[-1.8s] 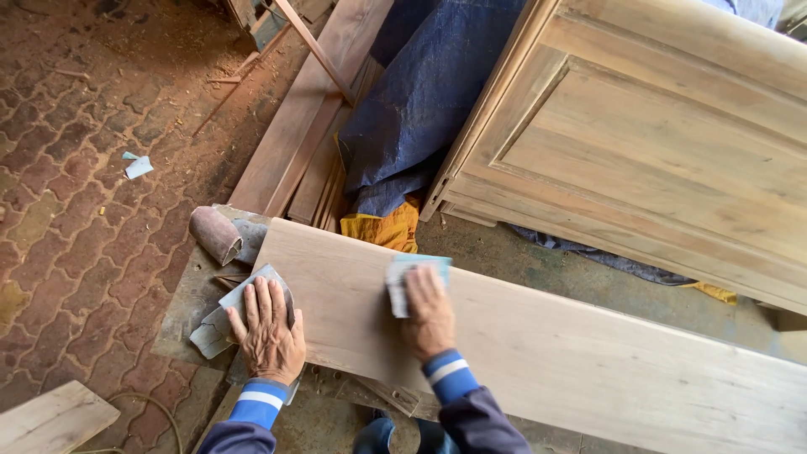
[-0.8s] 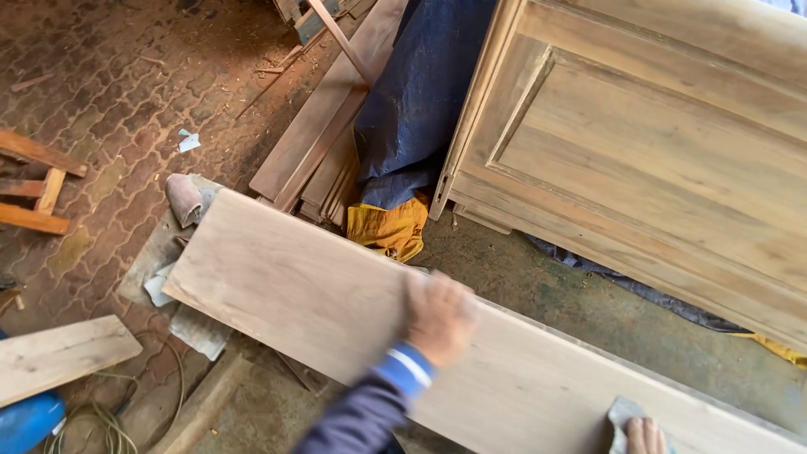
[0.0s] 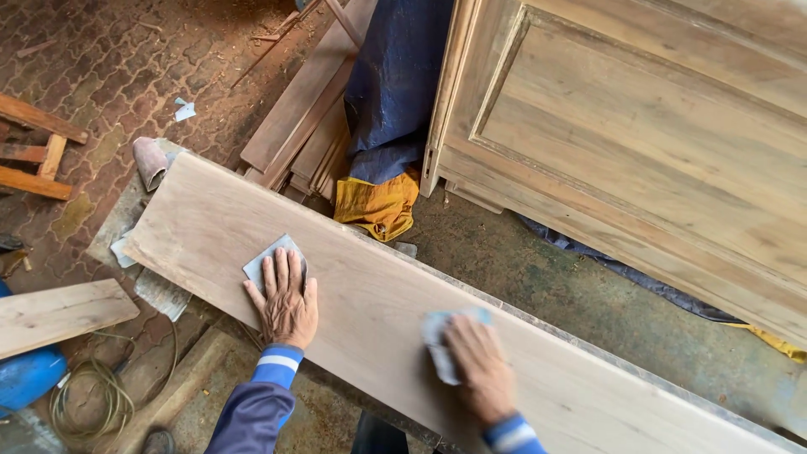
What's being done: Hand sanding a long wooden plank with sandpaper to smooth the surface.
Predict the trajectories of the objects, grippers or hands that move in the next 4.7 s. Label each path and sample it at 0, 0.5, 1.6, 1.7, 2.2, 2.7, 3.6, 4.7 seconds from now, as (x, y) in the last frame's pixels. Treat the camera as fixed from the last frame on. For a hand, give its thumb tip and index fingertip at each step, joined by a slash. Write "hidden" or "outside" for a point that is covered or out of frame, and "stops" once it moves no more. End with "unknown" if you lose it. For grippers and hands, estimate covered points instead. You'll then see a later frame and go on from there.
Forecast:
grey sandpaper sheet: (275, 265) (269, 264) (250, 264) (250, 264) (248, 266) (250, 266) (262, 278) (248, 280)
folded blue-edged sandpaper: (454, 340) (404, 301) (325, 245) (313, 237) (316, 240) (336, 249) (369, 278) (242, 205)
left hand: (313, 281)/(292, 251) (308, 278)/(287, 248) (286, 285)/(265, 252) (286, 286)/(266, 253) (284, 288)/(263, 252) (285, 289)/(264, 254) (300, 301)/(268, 264) (288, 304)/(256, 265)
right hand: (475, 362)/(462, 329) (424, 333)/(408, 293) (335, 273)/(318, 241) (328, 263)/(310, 233) (330, 265)/(310, 236) (350, 271)/(330, 240) (374, 293)/(357, 267) (253, 226)/(237, 202)

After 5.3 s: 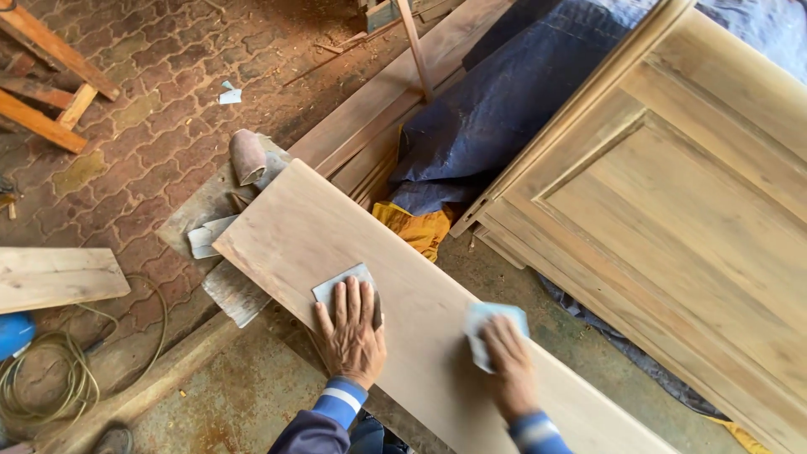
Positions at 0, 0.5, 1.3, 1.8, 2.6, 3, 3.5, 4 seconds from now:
grey sandpaper sheet: (345, 293) (342, 290) (342, 281) (332, 280) (228, 245) (231, 183) (237, 168) (245, 174)
folded blue-edged sandpaper: (496, 332) (579, 406) (640, 439) (555, 383) (307, 228) (478, 343) (331, 289) (253, 252)
left hand: (382, 319)/(366, 282) (378, 312)/(362, 279) (373, 307)/(359, 275) (363, 305)/(351, 273) (234, 249)/(245, 224) (225, 190)/(246, 187) (234, 172)/(255, 160) (234, 179)/(258, 169)
right hand: (494, 354)/(484, 324) (557, 426)/(564, 391) (604, 442)/(613, 415) (545, 405)/(545, 376) (315, 264)/(310, 226) (456, 349)/(464, 328) (331, 312)/(330, 276) (246, 274)/(249, 239)

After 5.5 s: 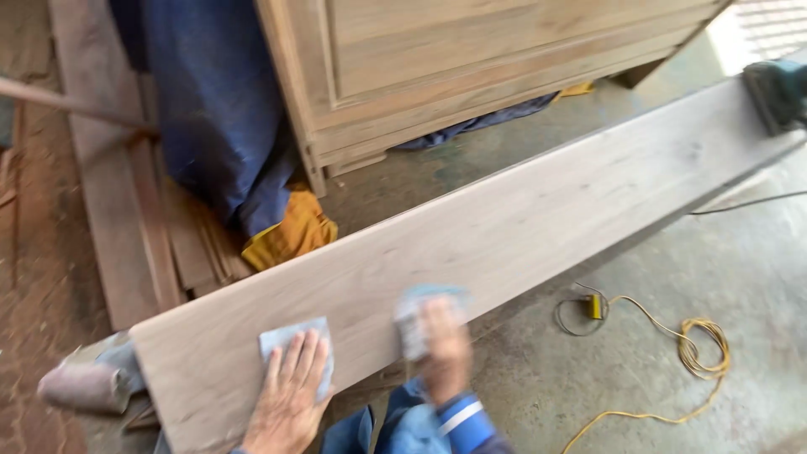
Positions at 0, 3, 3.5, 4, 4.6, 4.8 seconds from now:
grey sandpaper sheet: (296, 351) hidden hidden (253, 312) (334, 290) (321, 317)
folded blue-edged sandpaper: (430, 318) (464, 197) (510, 160) (554, 163) (567, 181) (389, 269)
right hand: (428, 334)/(433, 305) (469, 218)/(464, 183) (505, 181)/(511, 153) (537, 183)/(534, 158) (560, 198)/(564, 175) (398, 302)/(379, 262)

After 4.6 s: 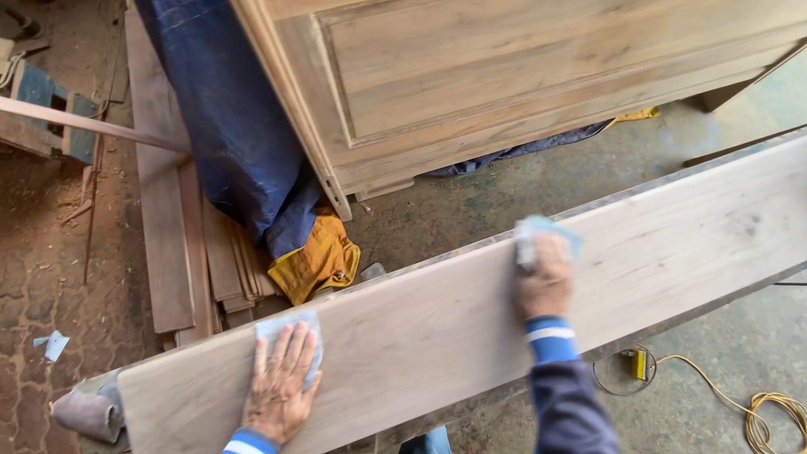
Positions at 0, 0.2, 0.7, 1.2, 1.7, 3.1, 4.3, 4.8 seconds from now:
grey sandpaper sheet: (289, 340) (275, 365) (182, 395) (175, 391) (177, 388) (172, 395) (172, 397) (373, 332)
folded blue-edged sandpaper: (546, 242) (347, 322) (397, 276) (479, 282) (437, 324) (285, 405) (257, 381) (621, 252)
left hand: (317, 374)/(310, 332) (310, 397)/(302, 355) (219, 427)/(202, 390) (212, 422)/(195, 384) (217, 422)/(199, 383) (213, 426)/(195, 386) (211, 424)/(188, 387) (421, 362)/(394, 324)
right hand: (538, 259)/(542, 235) (355, 356)/(336, 316) (399, 304)/(396, 267) (455, 296)/(452, 275) (442, 334)/(432, 315) (295, 426)/(266, 397) (272, 405)/(254, 375) (620, 277)/(609, 250)

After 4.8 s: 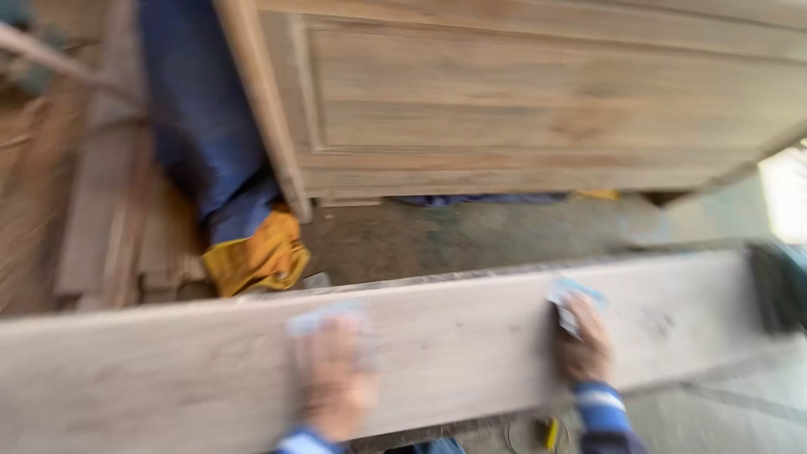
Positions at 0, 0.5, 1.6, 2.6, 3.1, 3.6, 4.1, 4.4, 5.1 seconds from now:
grey sandpaper sheet: (329, 332) (165, 424) (429, 357) (314, 325) (263, 405) (126, 425) (111, 419) stops
folded blue-edged sandpaper: (575, 305) (425, 331) hidden (414, 338) (395, 339) (379, 341) (372, 352) (313, 369) (255, 368)
left hand: (369, 370)/(351, 327) (221, 397)/(177, 394) (464, 351)/(439, 351) (356, 332)/(328, 315) (303, 384)/(256, 385) (174, 401)/(125, 404) (161, 398)/(117, 399) stops
right hand: (570, 328)/(565, 300) (433, 341)/(413, 331) unknown

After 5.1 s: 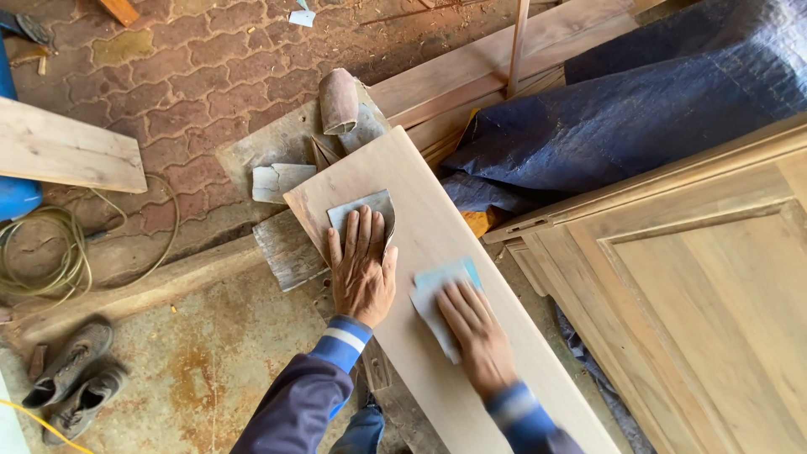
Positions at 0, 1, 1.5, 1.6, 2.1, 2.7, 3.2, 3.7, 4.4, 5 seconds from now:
grey sandpaper sheet: (362, 219) (359, 216) (492, 333) outside (464, 314) (470, 338) (398, 248) (380, 188) (351, 156) (369, 186)
folded blue-edged sandpaper: (446, 303) (432, 263) outside outside outside outside outside (415, 241) (399, 285) (450, 294)
left hand: (392, 249)/(376, 215) (390, 245)/(371, 213) (510, 377)/(510, 330) outside (490, 346)/(479, 305) (495, 369)/(484, 326) (420, 279)/(410, 240) (383, 211)/(392, 182) (352, 166)/(356, 187) (385, 228)/(390, 185)
right hand: (456, 326)/(444, 294) (440, 290)/(426, 252) outside outside outside/(553, 451) outside outside (416, 282)/(406, 227) (407, 313)/(398, 268) (449, 325)/(450, 283)

